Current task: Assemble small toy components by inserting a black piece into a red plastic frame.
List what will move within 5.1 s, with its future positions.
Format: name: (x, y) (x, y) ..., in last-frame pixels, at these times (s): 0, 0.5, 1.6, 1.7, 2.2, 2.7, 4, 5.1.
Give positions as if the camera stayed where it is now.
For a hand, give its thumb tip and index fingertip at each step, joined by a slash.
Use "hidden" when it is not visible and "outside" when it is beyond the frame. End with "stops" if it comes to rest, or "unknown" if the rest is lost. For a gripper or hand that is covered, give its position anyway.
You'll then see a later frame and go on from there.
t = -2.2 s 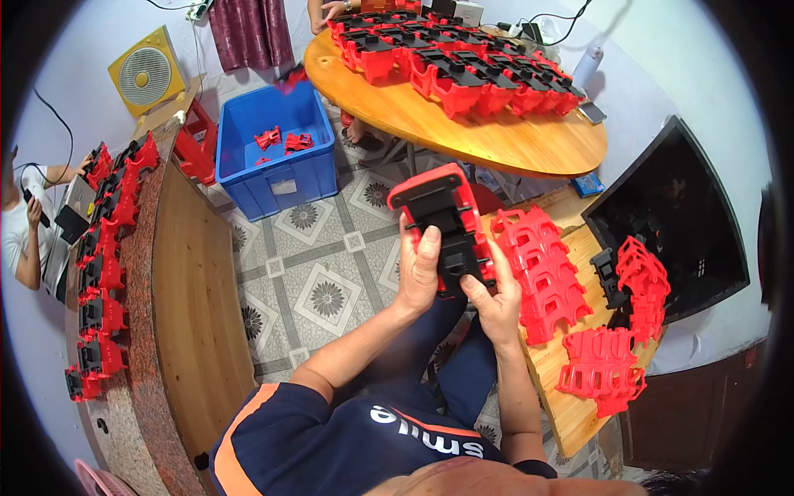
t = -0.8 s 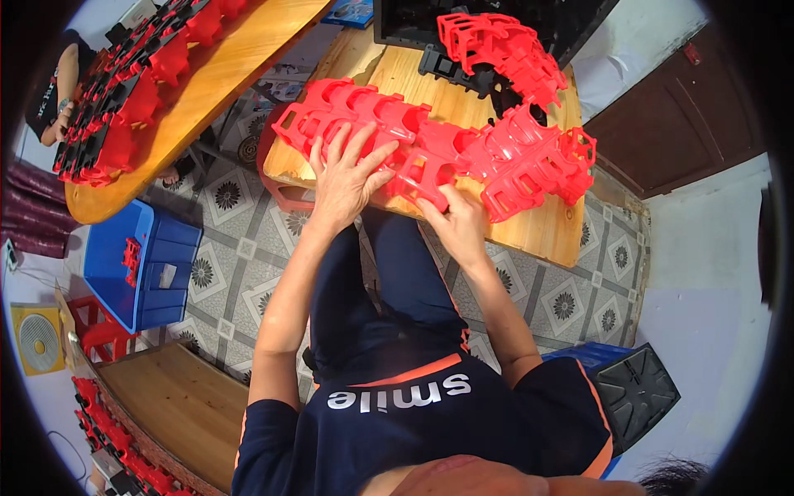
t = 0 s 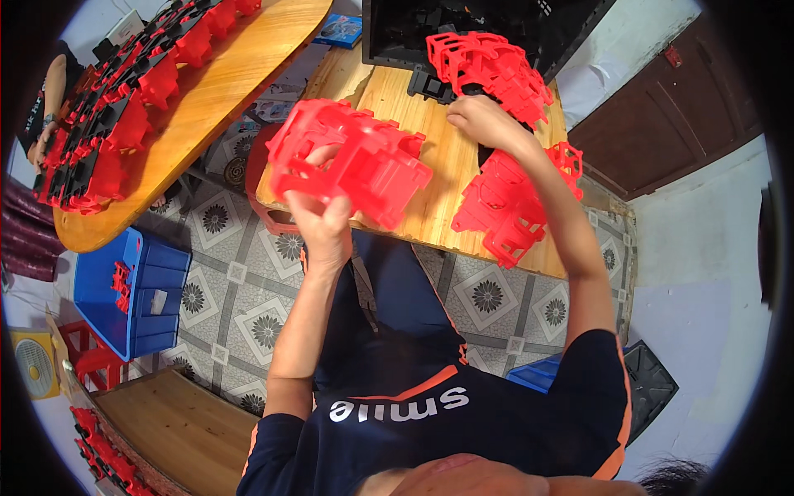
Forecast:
red plastic frame: (351, 167) (337, 194) (318, 219) (309, 222) (217, 238) hidden hidden hidden
black plastic insert: (432, 84) (427, 84) (353, 203) (351, 209) (266, 199) hidden hidden hidden
left hand: (362, 189)/(301, 142) (312, 207)/(295, 173) (348, 206)/(300, 162) (337, 199)/(302, 161) (274, 249)/(162, 228) unknown
right hand: (449, 115)/(455, 119) (445, 93)/(441, 90) (357, 158)/(367, 122) (333, 162)/(329, 142) (332, 228)/(317, 171) (279, 245)/(259, 230) (558, 218)/(568, 210) (393, 156)/(410, 128)

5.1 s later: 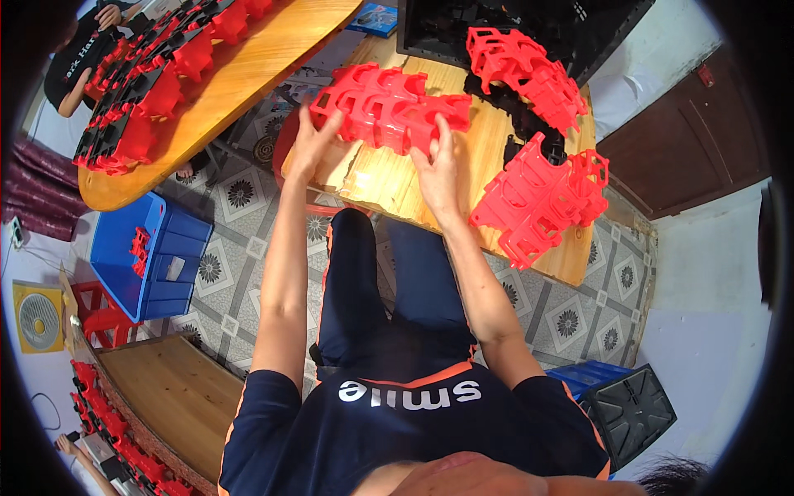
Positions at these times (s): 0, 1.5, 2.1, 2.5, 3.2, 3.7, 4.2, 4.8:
short stack of red frames: (527, 202) (523, 204) (459, 201) (445, 179) (442, 170) stops
red plastic frame: (589, 184) (589, 184) (589, 184) (589, 184) (523, 227) (413, 245) (396, 246) (391, 231)
black plastic insert: hidden (555, 161) (555, 161) (555, 161) (555, 161) (540, 151) (536, 206) (503, 217)
left hand: (339, 110)/(313, 98) (489, 223)/(473, 177) (395, 214)/(437, 240) (393, 217)/(387, 212) (464, 267)/(464, 201) (395, 242)/(392, 204) (347, 239)/(369, 209) (342, 210)/(391, 199)
right hand: (414, 144)/(432, 118) (572, 211)/(589, 187) (507, 150)/(507, 148) (477, 195)/(501, 167) (569, 247)/(529, 218) (538, 172)/(556, 155) (576, 216)/(582, 209) (510, 256)/(510, 236)

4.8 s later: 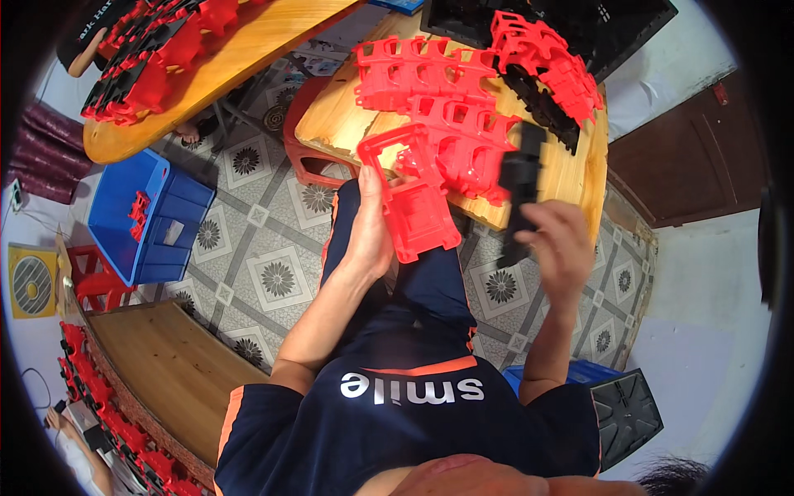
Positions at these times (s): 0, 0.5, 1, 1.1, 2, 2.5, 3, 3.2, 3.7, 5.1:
red plastic frame: (409, 192) (381, 206) (370, 201) (352, 199) (118, 493) (151, 473) hidden hidden hidden hidden
black plastic insert: (521, 192) (409, 193) (408, 197) (389, 196) (108, 493) (140, 472) hidden hidden hidden hidden
red plastic frame: hidden hidden hidden hidden hidden hidden hidden hidden (578, 85) (567, 122)
left hand: (362, 166)/(410, 164) (355, 177)/(376, 156) (401, 189)/(360, 147) (381, 187)/(357, 151) unknown
right hand: (526, 230)/(528, 208) (422, 237)/(414, 215) (402, 152)/(403, 125) (381, 151)/(383, 128) (311, 214)/(296, 201) (357, 198)/(350, 186) (295, 284)/(278, 268) (231, 378)/(210, 358) (372, 275)/(363, 270) (595, 160)/(581, 122)

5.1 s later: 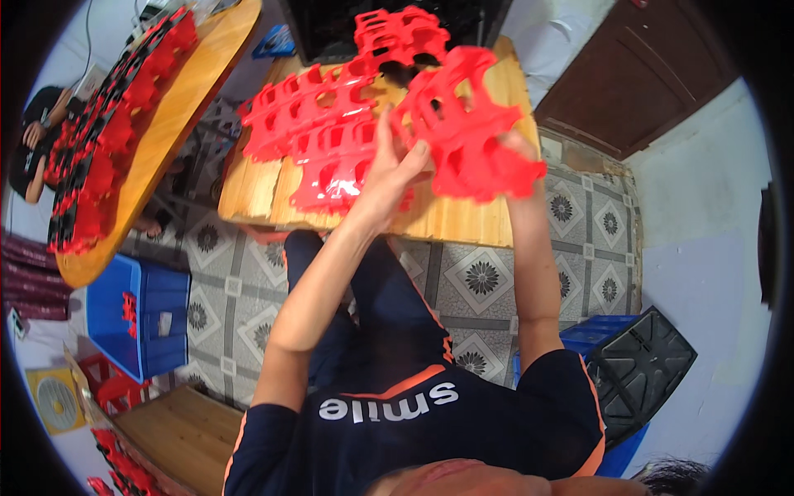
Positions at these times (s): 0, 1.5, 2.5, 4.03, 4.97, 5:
red plastic frame: (449, 105) (303, 239) (226, 281) (132, 375) (164, 473) (165, 477)
black plastic insert: hidden (497, 135) (259, 245) (155, 290) (153, 493) outside
red plastic frame: (481, 155) (459, 186) (459, 186) hidden hidden hidden
left hand: (429, 142)/(391, 110) (258, 252)/(266, 219) (239, 278)/(209, 242) (182, 326)/(122, 345) (149, 493)/outside outside
right hand: (495, 132)/(469, 97) (515, 138)/(511, 140) (283, 262)/(290, 246) (198, 301)/(177, 261) (232, 302)/(218, 292) (234, 304)/(221, 293)

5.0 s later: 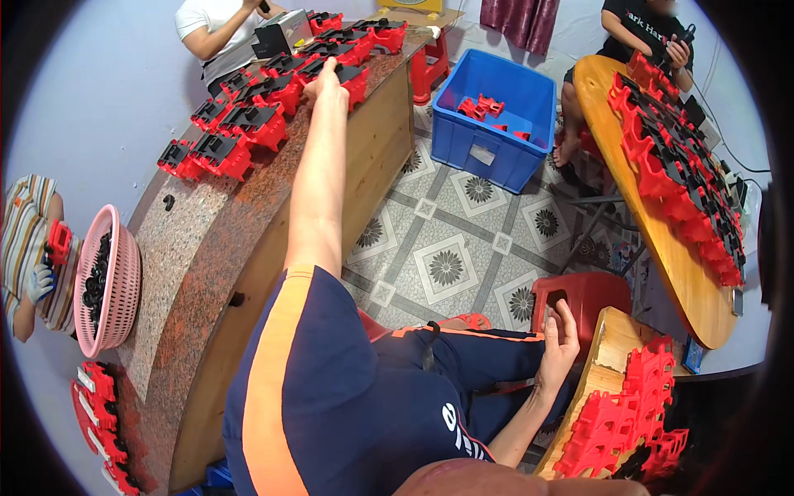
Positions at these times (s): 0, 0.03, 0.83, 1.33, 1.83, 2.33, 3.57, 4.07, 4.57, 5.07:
red plastic frame: (344, 89) (337, 87) hidden hidden hidden hidden (326, 88) (326, 88) (326, 88) hidden
red plastic frame: hidden hidden outside (534, 486) (570, 409) (566, 368) (578, 266) (458, 99) (202, 195) hidden
black plastic insert: outside outside outside outside outside (598, 392) (588, 280) (492, 96) (187, 182) hidden
left hand: (329, 60)/(310, 82) (322, 61)/(307, 78) (599, 392)/(627, 371) outside/(561, 481) (587, 414)/(601, 384) (591, 381)/(603, 345) (596, 269)/(577, 221) (499, 147)/(415, 53) (179, 177)/(183, 175) unknown
right hand: (551, 317)/(560, 300) (549, 318)/(558, 302) outside outside outside (569, 410)/(593, 406) (611, 341)/(632, 295) (580, 299)/(611, 245) (566, 306)/(571, 287) (531, 350)/(544, 338)

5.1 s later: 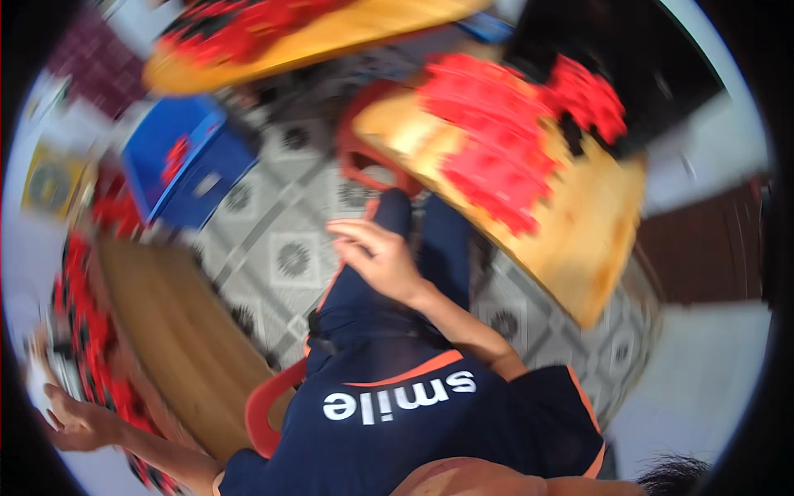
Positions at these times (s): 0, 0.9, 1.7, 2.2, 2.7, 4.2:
red plastic frame: hidden (535, 220) (478, 240) (459, 210) (414, 203) (149, 119)
black plastic insert: (571, 134) (571, 134) (571, 134) (565, 219) (446, 193) (168, 124)
right hand: (346, 244)/(338, 226) (546, 259)/(550, 244) (594, 224)/(588, 228) (580, 220)/(582, 213) (448, 227)/(475, 218) (343, 192)/(360, 114)

